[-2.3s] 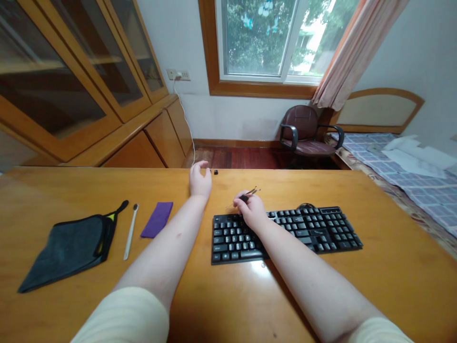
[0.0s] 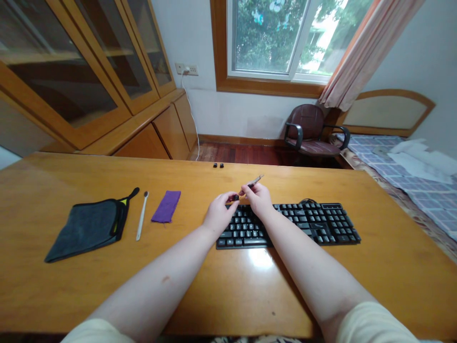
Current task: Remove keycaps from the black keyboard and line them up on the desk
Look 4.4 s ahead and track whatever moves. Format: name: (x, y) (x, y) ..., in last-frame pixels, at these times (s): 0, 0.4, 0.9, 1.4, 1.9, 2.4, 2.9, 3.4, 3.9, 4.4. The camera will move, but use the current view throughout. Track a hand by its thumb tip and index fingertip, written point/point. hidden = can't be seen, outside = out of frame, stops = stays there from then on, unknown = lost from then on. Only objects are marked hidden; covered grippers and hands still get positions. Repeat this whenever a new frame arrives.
black keycap: (235, 198) (234, 201) (235, 200) (233, 204) (234, 205) (237, 197) (231, 193) (234, 175) (232, 177) (222, 172)
left hand: (237, 202)/(238, 194) (239, 203)/(240, 194) (238, 202)/(243, 195) (239, 206)/(243, 201) (239, 208)/(240, 210) (238, 199)/(240, 194) (232, 194)/(233, 191) (237, 180)/(235, 175) (234, 180)/(232, 176) (225, 174)/(224, 172)
right hand: (242, 185)/(243, 190) (241, 187)/(242, 193) (240, 191)/(239, 196) (239, 193)/(240, 199) (237, 197)/(239, 202) (241, 188)/(241, 194) (240, 191)/(241, 197) (246, 183)/(245, 190) (243, 186)/(243, 194) (242, 187)/(243, 194)

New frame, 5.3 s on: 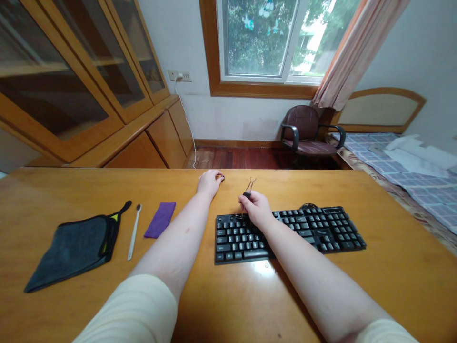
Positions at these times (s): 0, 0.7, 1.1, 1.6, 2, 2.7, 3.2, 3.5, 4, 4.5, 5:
left hand: (223, 177)/(223, 176) (224, 183)/(223, 179) (222, 179)/(221, 174) (220, 163)/(221, 164) (223, 173)/(223, 173) (225, 177)/(225, 173) (223, 173)/(223, 171) (223, 173)/(223, 170) (219, 174)/(217, 170) (219, 174)/(221, 171) (220, 173)/(221, 171)

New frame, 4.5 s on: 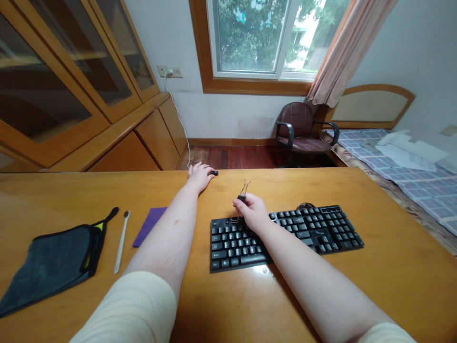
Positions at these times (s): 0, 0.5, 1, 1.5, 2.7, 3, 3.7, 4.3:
wire keycap puller: (241, 198) (241, 198) (242, 198) (242, 197) (243, 198) (242, 197) (247, 201) (241, 209)
left hand: (214, 175)/(215, 172) (215, 175)/(216, 172) (215, 175)/(216, 172) (215, 176)/(214, 171) (214, 176)/(214, 172) (213, 169)/(210, 160) (244, 226)/(242, 216) (244, 223)/(241, 221)
right hand: (233, 201)/(237, 208) (233, 201)/(237, 209) (233, 201)/(237, 209) (233, 200)/(238, 208) (234, 201)/(238, 209) (233, 200)/(236, 205) (239, 205)/(240, 207) (234, 217)/(235, 220)

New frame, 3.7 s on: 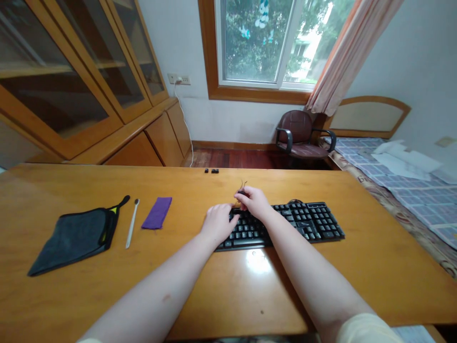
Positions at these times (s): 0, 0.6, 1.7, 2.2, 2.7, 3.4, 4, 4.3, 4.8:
wire keycap puller: (241, 192) (236, 200) (242, 192) (243, 191) (242, 196) stops
black keycap: hidden hidden (234, 205) (229, 204) (227, 206) (229, 204) (229, 203) (230, 201) (221, 172)
left hand: (239, 216)/(237, 207) (239, 213)/(236, 212) (236, 212)/(240, 205) (234, 207)/(236, 201) (233, 207)/(236, 201) (230, 201)/(231, 199) (230, 201)/(233, 198) (232, 203)/(232, 198) (222, 175)/(225, 170)
right hand: (235, 195)/(235, 198) (230, 206)/(231, 209) (235, 195)/(238, 198) (234, 196)/(238, 198) (232, 199)/(234, 205) (231, 201)/(232, 205) (232, 199)/(233, 205) stops

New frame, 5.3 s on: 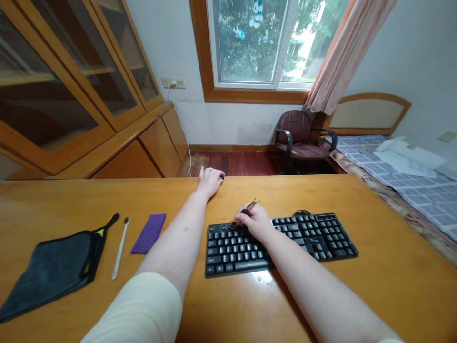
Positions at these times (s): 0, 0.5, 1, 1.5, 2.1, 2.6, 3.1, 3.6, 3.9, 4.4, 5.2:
wire keycap puller: (246, 212) (245, 212) (245, 212) (245, 212) (245, 212) (252, 205) (253, 203) (247, 207) (244, 213) (239, 215) (249, 208)
left hand: (222, 181)/(225, 176) (221, 182)/(224, 180) (219, 181)/(221, 179) (216, 180)/(216, 173) (214, 183)/(214, 175) (225, 182)/(228, 173) (245, 230)/(242, 218) (247, 228)/(241, 220) (247, 228)/(242, 225) (241, 227)/(239, 227) (244, 228)/(244, 222)
right hand: (235, 215)/(238, 223) (234, 215)/(238, 223) (234, 215)/(238, 223) (234, 215)/(239, 224) (234, 214)/(239, 224) (243, 204)/(243, 212) (243, 206)/(247, 211) (238, 213)/(243, 215) (236, 221)/(240, 223) (236, 220)/(238, 220) (243, 208)/(245, 212)

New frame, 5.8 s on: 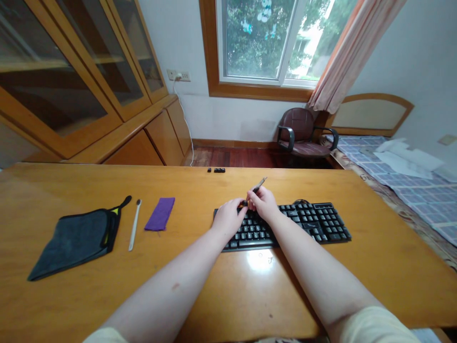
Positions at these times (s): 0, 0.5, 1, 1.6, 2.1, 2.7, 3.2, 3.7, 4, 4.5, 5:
black keycap: (243, 203) (243, 202) (241, 203) (241, 201) (243, 201) (237, 197) (235, 195) (224, 150) (232, 162) (230, 170) (229, 169)
left hand: (246, 208)/(246, 203) (245, 206)/(247, 203) (245, 206)/(247, 204) (243, 205)/(246, 198) (243, 200)/(245, 201) (237, 195)/(239, 193) (237, 197)/(237, 192) (228, 155)/(225, 152) (233, 164)/(234, 162) (233, 173)/(232, 170) (230, 171)/(230, 170)
right hand: (248, 192)/(249, 197) (247, 192)/(248, 197) (247, 191)/(250, 197) (246, 193)/(247, 199) (244, 196)/(247, 199) (242, 200)/(243, 203) (244, 198)/(244, 201) stops

